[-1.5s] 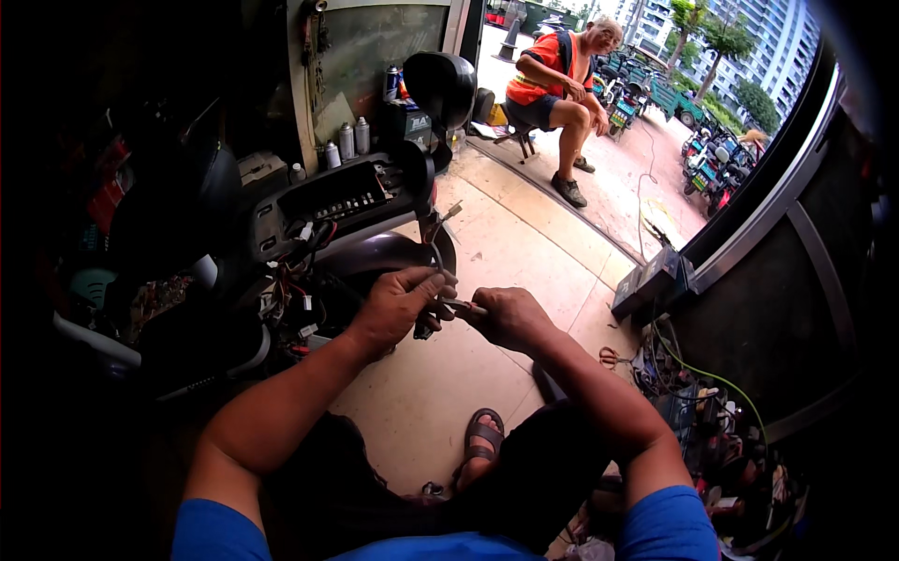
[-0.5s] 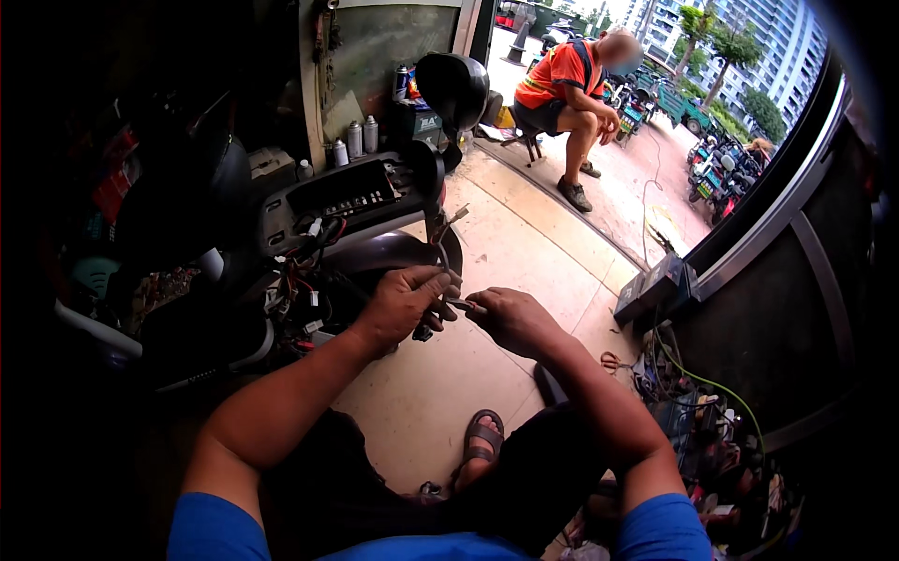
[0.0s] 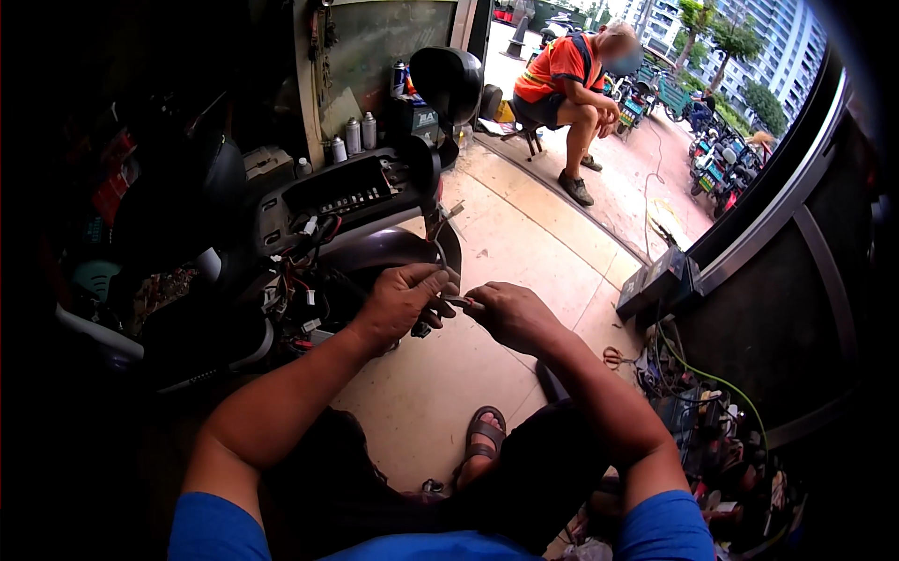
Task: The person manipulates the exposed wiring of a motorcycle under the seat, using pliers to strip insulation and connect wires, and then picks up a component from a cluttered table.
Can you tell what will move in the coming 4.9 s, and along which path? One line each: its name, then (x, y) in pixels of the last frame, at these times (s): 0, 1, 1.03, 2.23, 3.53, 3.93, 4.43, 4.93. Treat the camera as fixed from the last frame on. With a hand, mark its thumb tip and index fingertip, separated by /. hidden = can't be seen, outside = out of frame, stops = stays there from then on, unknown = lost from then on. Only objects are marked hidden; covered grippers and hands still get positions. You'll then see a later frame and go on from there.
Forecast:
metal pliers: (465, 303) (467, 309) (466, 310) (465, 304) (514, 263) (505, 266) (506, 263) (533, 253)
wire harness with plastic connectors: (442, 275) (438, 275) (437, 274) (440, 278) (466, 302) (457, 297) (459, 297) (482, 283)
left hand: (446, 274)/(456, 284) (443, 273)/(453, 286) (442, 273)/(453, 286) (443, 272)/(456, 279) (464, 330)/(467, 332) (465, 318)/(463, 325) (466, 309)/(465, 327) (485, 293)/(477, 319)
right hand: (471, 309)/(472, 304) (463, 314)/(479, 315) (462, 316)/(477, 317) (467, 309)/(476, 310) (484, 274)/(477, 270) (476, 280)/(470, 275) (479, 271)/(470, 271) (501, 255)/(494, 260)

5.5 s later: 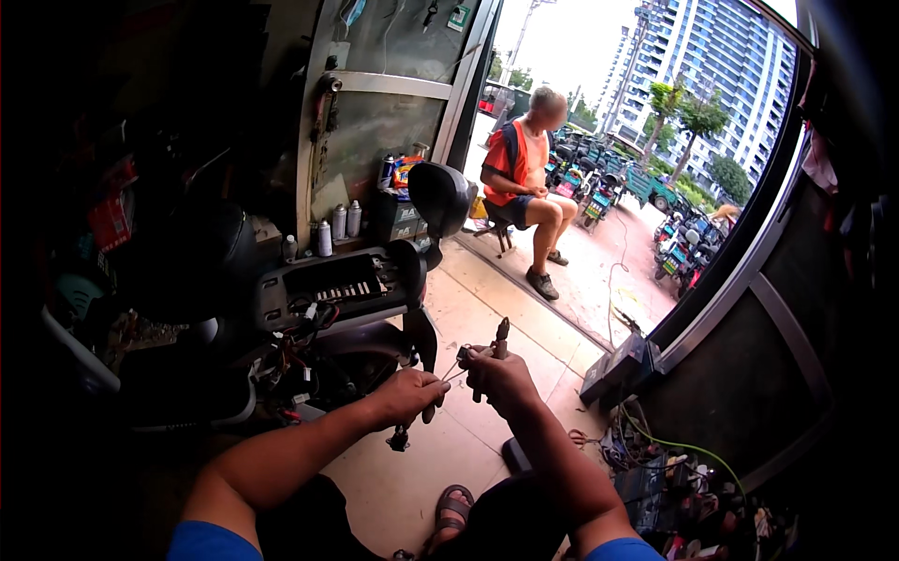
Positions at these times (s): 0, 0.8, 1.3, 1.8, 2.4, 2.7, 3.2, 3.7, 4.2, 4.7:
metal pliers: (499, 345) (460, 359) (478, 351) (488, 352) (538, 338) (497, 348) (453, 361) (476, 366) (437, 396) (436, 399)
wire harness with plastic connectors: (452, 373) (429, 380) (450, 380) (460, 377) (509, 375) (472, 376) (426, 382) (419, 379) (399, 357) (404, 357)
left hand: (447, 384)/(434, 407) (441, 403)/(438, 419) (452, 391)/(443, 413) (460, 385)/(450, 407) (459, 443)/(451, 435) (474, 401)/(468, 398) (445, 402)/(443, 407) (428, 380)/(439, 377) (394, 321)/(410, 342) (391, 316)/(406, 348)
right hand: (473, 351)/(465, 357) (443, 363)/(432, 374) (461, 355)/(453, 374) (466, 352)/(463, 365) (521, 343)/(514, 342) (476, 364)/(471, 360) (428, 382)/(430, 379) (456, 380)/(453, 373) (417, 416)/(410, 405) (417, 413)/(412, 409)

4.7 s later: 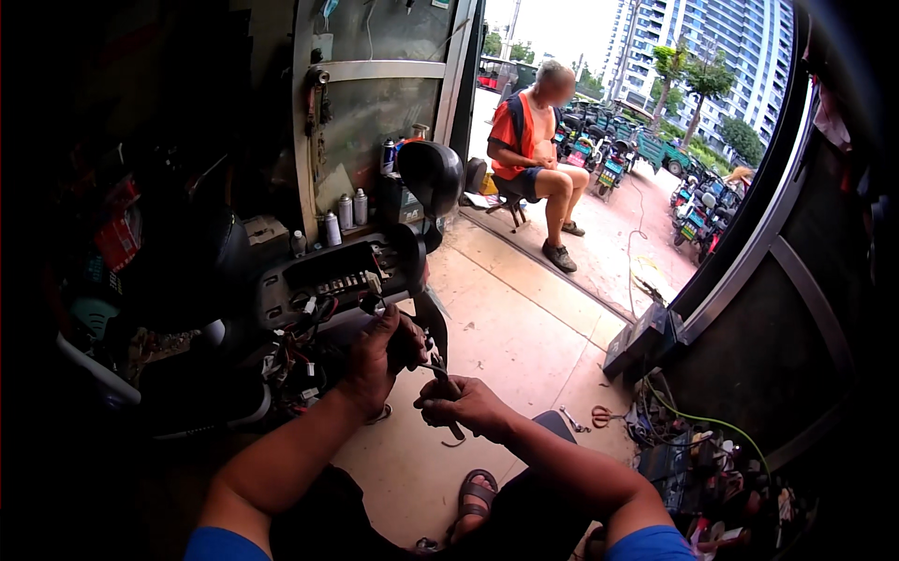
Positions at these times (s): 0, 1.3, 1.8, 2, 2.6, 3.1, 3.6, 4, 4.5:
metal pliers: (447, 386) (492, 354) (475, 371) (463, 352) stops
wire harness with plastic connectors: (409, 345) (428, 335) (424, 330) (420, 329) (425, 333) (425, 336) (424, 340) stops
left hand: (389, 304)/(408, 336) (426, 335)/(429, 340) (417, 331)/(423, 335) (414, 330)/(419, 334) (421, 337)/(423, 338) (431, 346)/(430, 338) (433, 349)/(430, 341) stops
right hand: (427, 402)/(423, 397) (469, 361)/(468, 363) (466, 383)/(456, 382) (462, 373)/(459, 361) (465, 362)/(464, 350) (459, 357)/(469, 358) (462, 356)/(476, 363) (457, 360)/(461, 357) (463, 358)/(472, 356)

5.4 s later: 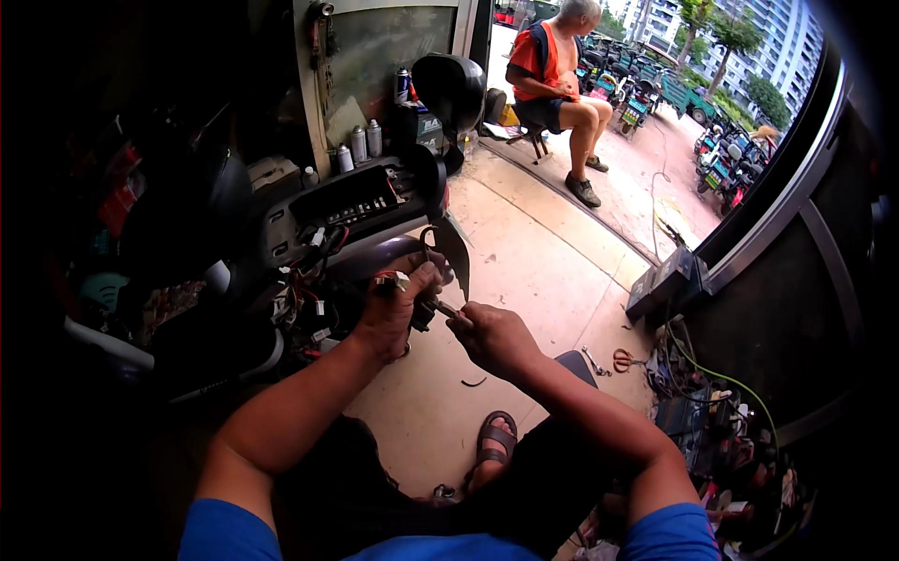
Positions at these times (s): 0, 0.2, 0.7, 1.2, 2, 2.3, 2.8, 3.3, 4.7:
metal pliers: (451, 313) (451, 314) (453, 315) (454, 320) (458, 311) (457, 314) (474, 299) (479, 287) (517, 361)
wire harness with plastic connectors: (419, 285) (419, 286) (421, 285) (420, 284) (427, 292) (425, 292) (410, 272) (419, 294) (226, 377)
left hand: (432, 266)/(442, 265) (431, 265)/(440, 266) (436, 262)/(437, 270) (434, 261)/(433, 268) (438, 263)/(444, 273) (435, 263)/(443, 275) (436, 257)/(432, 272) (446, 272)/(434, 276) (246, 356)/(250, 347)
right hand: (455, 323)/(469, 327) (455, 320)/(467, 321) (453, 323)/(467, 326) (447, 329)/(463, 331) (461, 315)/(465, 305) (459, 318)/(464, 311) (470, 307)/(480, 311) (452, 309)/(451, 304) (527, 387)/(534, 384)

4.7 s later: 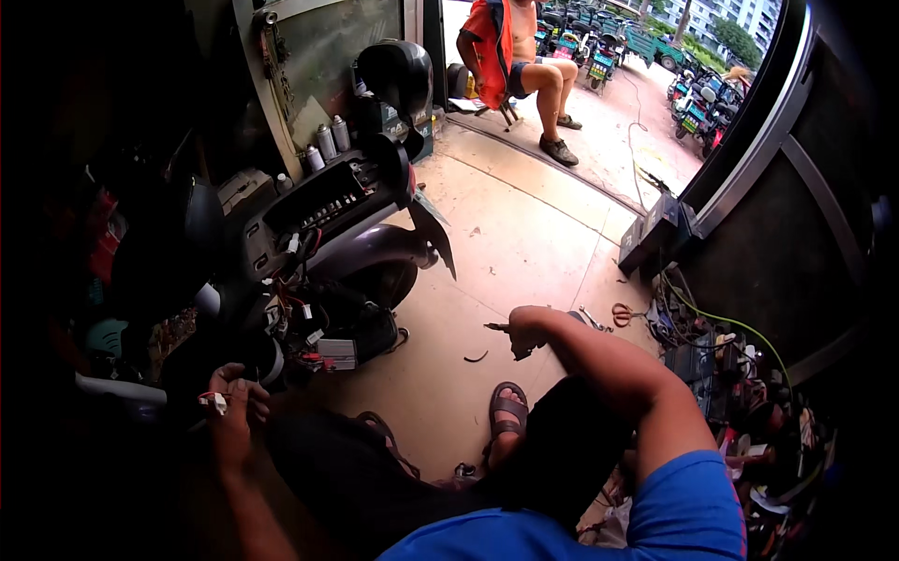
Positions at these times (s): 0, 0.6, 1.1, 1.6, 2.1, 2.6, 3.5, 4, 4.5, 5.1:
metal pliers: (506, 330) (566, 305) (580, 406) (618, 300) (498, 275) (547, 280) (566, 271) (539, 279) (549, 270) (564, 270)
wire harness with plastic connectors: (225, 401) (356, 262) (395, 302) (449, 262) (436, 265) (479, 267) (535, 304) (514, 303) (515, 293) (529, 293)
left hand: (238, 377)/(242, 367) (356, 247)/(380, 255) (403, 296)/(419, 306) (450, 254)/(469, 249) (443, 256)/(466, 240) (462, 252)/(474, 237) (514, 304)/(514, 289) (504, 316)/(502, 311) (501, 310)/(497, 281) (502, 302)/(511, 281)
right hand: (520, 354)/(526, 350) (568, 331)/(576, 330) (567, 410)/(568, 418) (596, 307)/(592, 312) (472, 304)/(473, 305) (521, 293)/(515, 291) (538, 282)/(536, 292) (514, 299)/(517, 293) (520, 286)/(520, 279) (534, 280)/(532, 285)

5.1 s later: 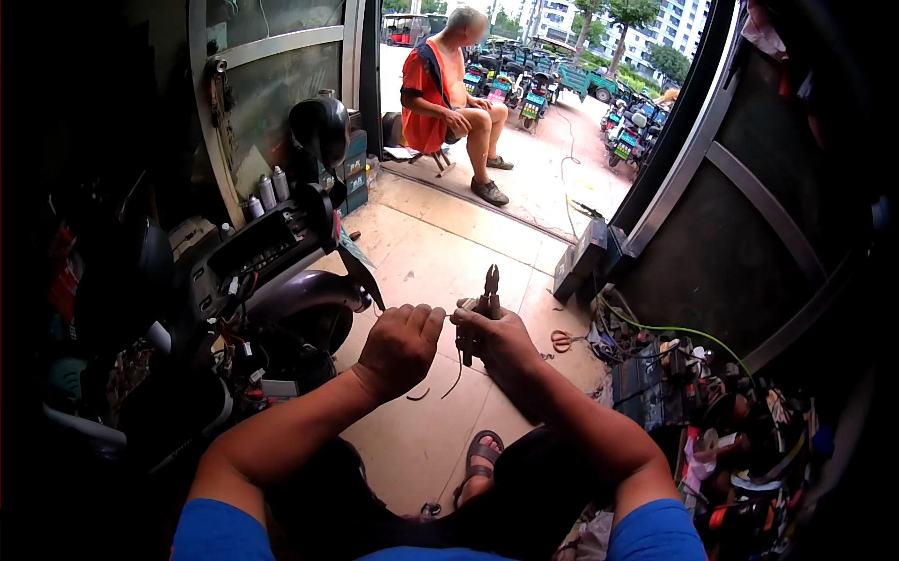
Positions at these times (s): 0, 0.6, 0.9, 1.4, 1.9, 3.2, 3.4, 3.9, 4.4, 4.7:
metal pliers: (489, 299) (490, 307) (481, 303) (466, 305) (468, 306) (476, 312) (484, 307) (478, 316) (480, 306) (484, 296)
wire harness with plastic connectors: (457, 323) (455, 341) (446, 339) (440, 338) (414, 312) (417, 309) (421, 306) (436, 324) (451, 326) (451, 314)
left hand: (432, 332)/(438, 312) (448, 347)/(455, 347) (450, 349)/(459, 346) (447, 341)/(452, 347) (411, 297)/(417, 301) (385, 288)/(390, 290) (385, 285)/(393, 286) (400, 314)/(388, 283) (440, 336)/(445, 342) (441, 331)/(448, 334)
right hand: (460, 310)/(460, 315) (459, 322)/(461, 313) (453, 323)/(454, 311) (444, 318)/(447, 315) (449, 307)/(446, 322) (457, 328)/(456, 329) (463, 323)/(463, 325) (459, 333)/(459, 334) (465, 315)/(456, 318) (458, 312)/(457, 305)

